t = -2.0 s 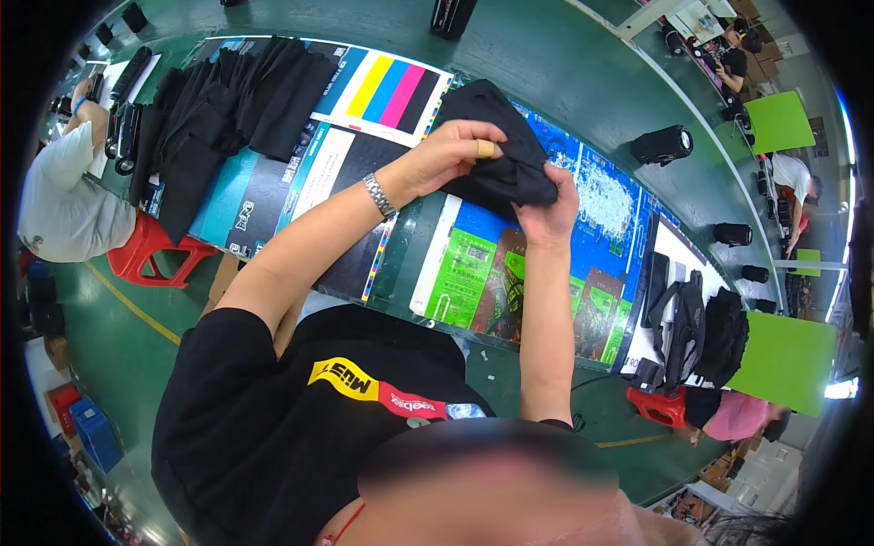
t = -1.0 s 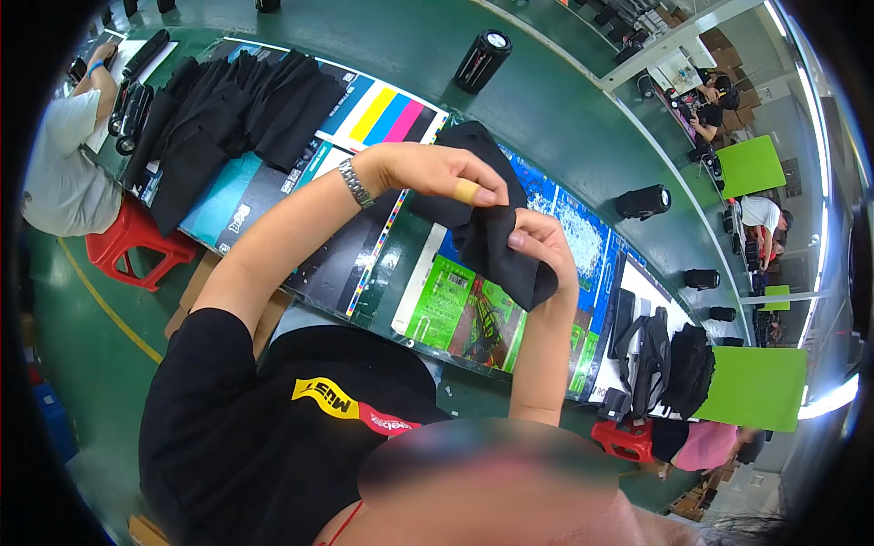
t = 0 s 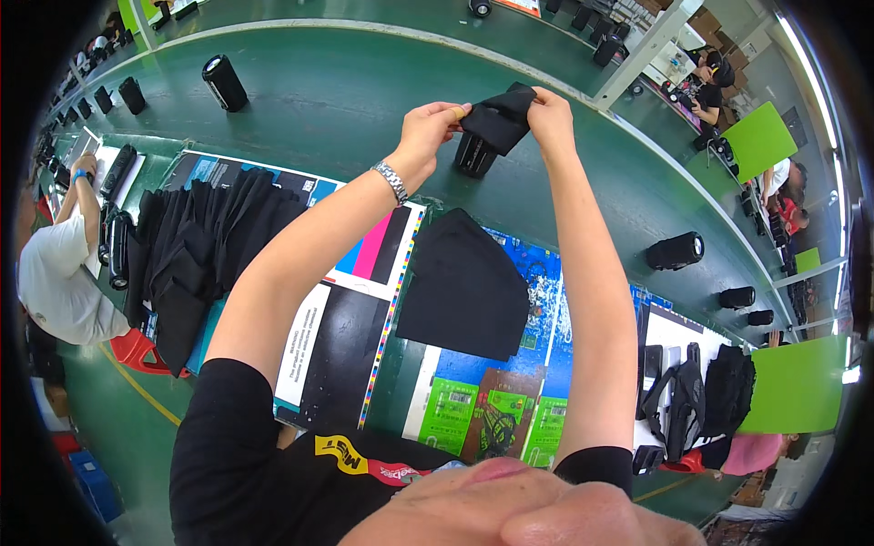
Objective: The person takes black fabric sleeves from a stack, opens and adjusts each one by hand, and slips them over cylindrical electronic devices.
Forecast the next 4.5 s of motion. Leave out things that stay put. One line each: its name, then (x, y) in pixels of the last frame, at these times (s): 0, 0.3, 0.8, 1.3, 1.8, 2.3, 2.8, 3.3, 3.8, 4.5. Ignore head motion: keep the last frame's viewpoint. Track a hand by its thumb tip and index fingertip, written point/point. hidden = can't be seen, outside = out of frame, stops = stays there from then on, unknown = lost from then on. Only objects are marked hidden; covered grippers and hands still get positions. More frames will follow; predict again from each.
black fabric sleeve: (500, 117) (506, 126) (514, 134) (517, 148) (528, 159) (567, 182) (575, 173) (573, 176) (600, 177) (599, 182)
black cylindrical speaker: (479, 146) (479, 146) (479, 146) (479, 146) (534, 154) (592, 199) (624, 207) (605, 183) stops
left hand: (469, 106)/(469, 113) (474, 123)/(475, 130) (526, 105)/(528, 120) (497, 144)/(494, 135) (510, 107)/(527, 124) (534, 105)/(571, 136) (475, 123)/(499, 134) (555, 136)/(552, 137) (580, 138)/(576, 135) (583, 121)/(602, 145)
right hand: (528, 99)/(521, 96) (508, 110)/(503, 116) (520, 124)/(523, 131) (524, 150)/(522, 159) (534, 157)/(527, 163) (559, 180)/(527, 174) (565, 168)/(585, 170) (536, 170)/(568, 147) (566, 155)/(565, 154) (626, 147)/(590, 140)

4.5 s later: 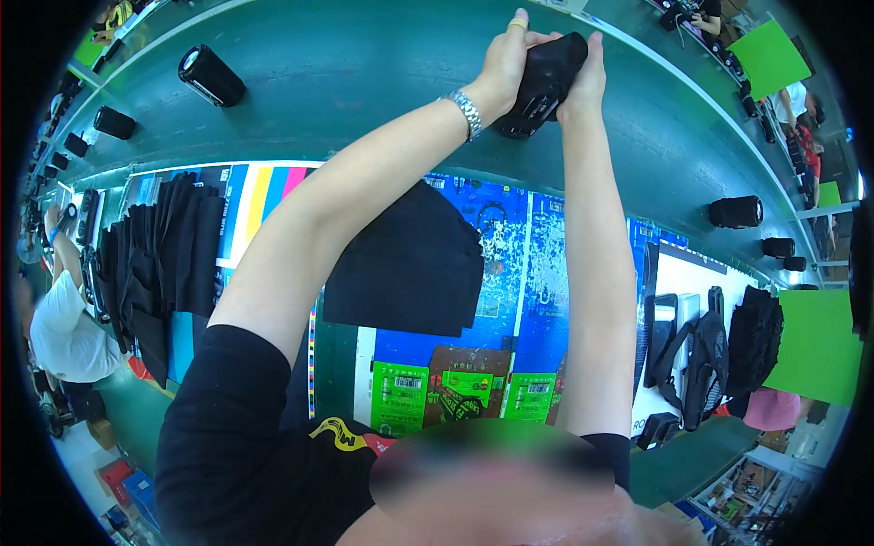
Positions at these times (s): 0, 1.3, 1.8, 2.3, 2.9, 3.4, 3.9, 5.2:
black fabric sleeve: (545, 82) (690, 180) stops
black cylindrical speaker: (541, 89) (691, 180) stops
black fabric sleeve: (407, 266) (396, 226) (402, 241) (393, 239) (391, 244) (394, 236) (399, 234) (405, 265)
left hand: (526, 14)/(562, 41) (379, 266)/(372, 249) (363, 268)/(373, 255) (361, 285)/(364, 278) (356, 266)/(375, 267) (330, 241)/(349, 227) (345, 260)/(344, 230) (318, 256)/(342, 268)
right hand: (599, 40)/(548, 38) (420, 242)/(424, 223) (403, 281)/(430, 287) (388, 290)/(421, 296) (392, 293)/(418, 301) (403, 283)/(418, 281) (399, 302)/(411, 310) (448, 259)/(429, 248)

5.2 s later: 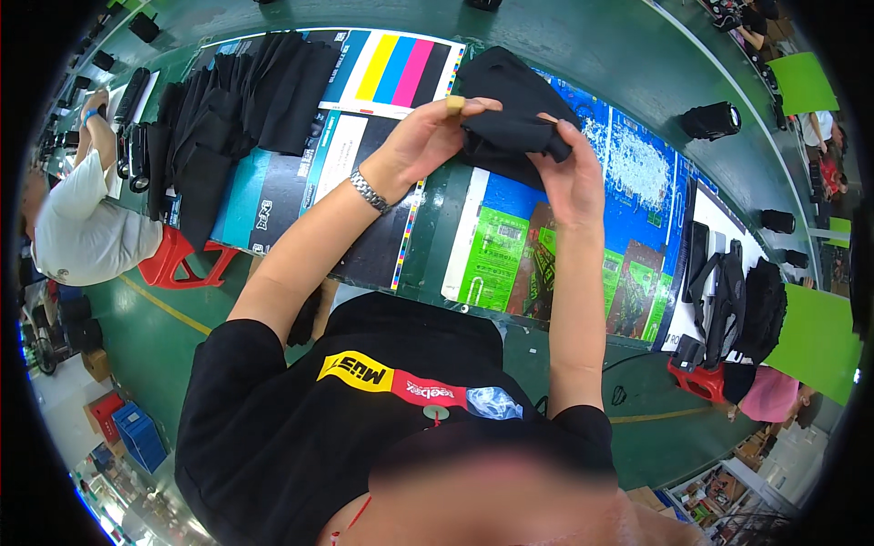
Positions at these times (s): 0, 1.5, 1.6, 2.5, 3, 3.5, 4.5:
black fabric sleeve: (515, 135) outside outside (573, 1) (575, 19) (581, 24) (584, 19)
black cylindrical speaker: (482, 4) (482, 4) (482, 4) (482, 4) (482, 4) outside outside
left hand: (462, 95)/(483, 108) outside outside outside outside/(570, 7) (575, 2)/(573, 3) outside
right hand: (566, 124)/(549, 116) outside outside (584, 8)/(582, 13) (589, 21)/(582, 25) (602, 42)/(595, 46) (567, 13)/(603, 2)

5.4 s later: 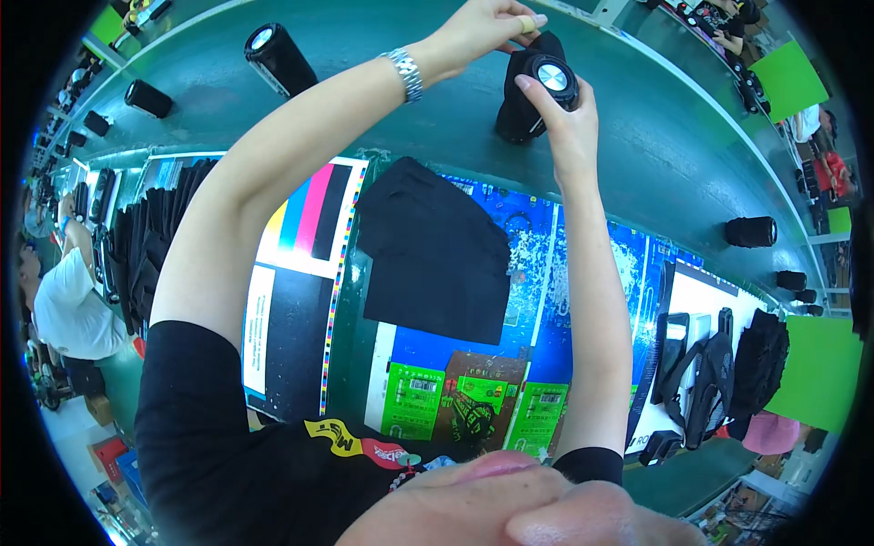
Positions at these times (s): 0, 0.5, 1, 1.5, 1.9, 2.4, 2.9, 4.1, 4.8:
black fabric sleeve: (534, 89) (552, 99) (565, 105) (592, 120) (602, 123) (605, 140) (727, 224) stops
black cylindrical speaker: (535, 96) (557, 107) (572, 116) (587, 127) (601, 129) (607, 138) (727, 223) stops
black fabric sleeve: (434, 254) (434, 254) (434, 254) (434, 254) (434, 254) (434, 254) (439, 251) (433, 242) (447, 239)
left hand: (549, 29)/(545, 37) (564, 43)/(552, 46) (591, 53)/(564, 52) (640, 70)/(621, 62) (593, 48)/(627, 88) (587, 78)/(595, 114) (422, 243)/(415, 225) (393, 256)/(399, 232) (397, 255)/(408, 231)
right hand: (522, 83)/(559, 74) (552, 90)/(568, 77) (565, 87)/(574, 86) (649, 99)/(600, 82) (659, 87)/(609, 75) (628, 118)/(616, 104) (686, 187)/(661, 185) (419, 289)/(465, 307) (488, 249)/(502, 249)

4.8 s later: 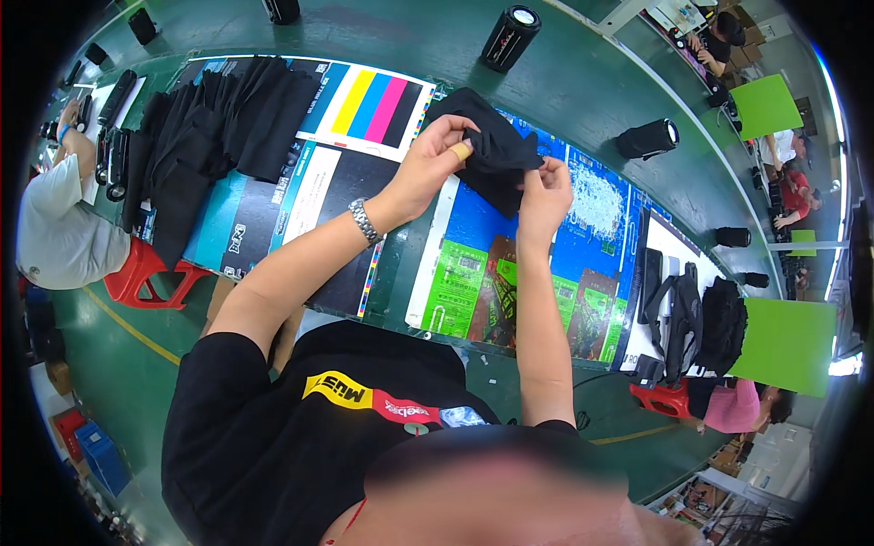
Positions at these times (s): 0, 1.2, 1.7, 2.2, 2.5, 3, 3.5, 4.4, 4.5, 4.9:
black fabric sleeve: (494, 147) (499, 168) (479, 207) (520, 217) (538, 151) (606, 91) (600, 74) (607, 101) (604, 97) (616, 105)
left hand: (468, 143)/(476, 129) (488, 182)/(502, 193) (459, 144)/(459, 180) (518, 191)/(518, 180) (550, 108)/(557, 107) (585, 70)/(585, 76) (584, 57)/(582, 58) (596, 78)/(598, 86) (594, 79)/(593, 87) (638, 79)/(631, 87)
right hand: (524, 160)/(533, 161) (534, 156)/(514, 146) (536, 220)/(507, 216) (558, 148)/(550, 173) (594, 135)/(571, 134) (631, 83)/(625, 72) (618, 59)/(617, 53) (615, 96)/(608, 96) stops

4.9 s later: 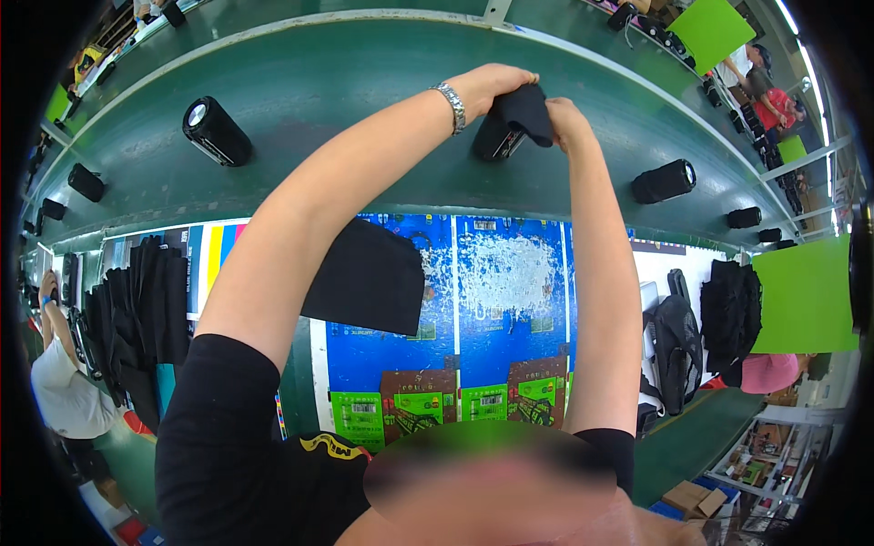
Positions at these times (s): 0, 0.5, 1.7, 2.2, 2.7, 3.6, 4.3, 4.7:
black fabric sleeve: (524, 113) (525, 130) (470, 113) (478, 94) (500, 94) (514, 116) (541, 147) (541, 147)
black cylindrical speaker: (505, 130) (505, 130) (471, 110) (479, 113) (497, 105) (512, 118) (541, 147) (541, 147)
left hand: (536, 71)/(534, 84) (493, 105)/(491, 111) (419, 90)/(458, 72) (472, 56)/(475, 58) (514, 66)/(493, 64) (507, 60)/(523, 80) (391, 177)/(388, 171) (347, 283)/(340, 268)
right hand: (524, 100)/(521, 106) (525, 130)/(521, 137) (524, 109)/(514, 119) (471, 125)/(532, 79) (478, 116)/(517, 91) (567, 70)/(530, 74) (610, 124)/(587, 119) (498, 203)/(487, 193)

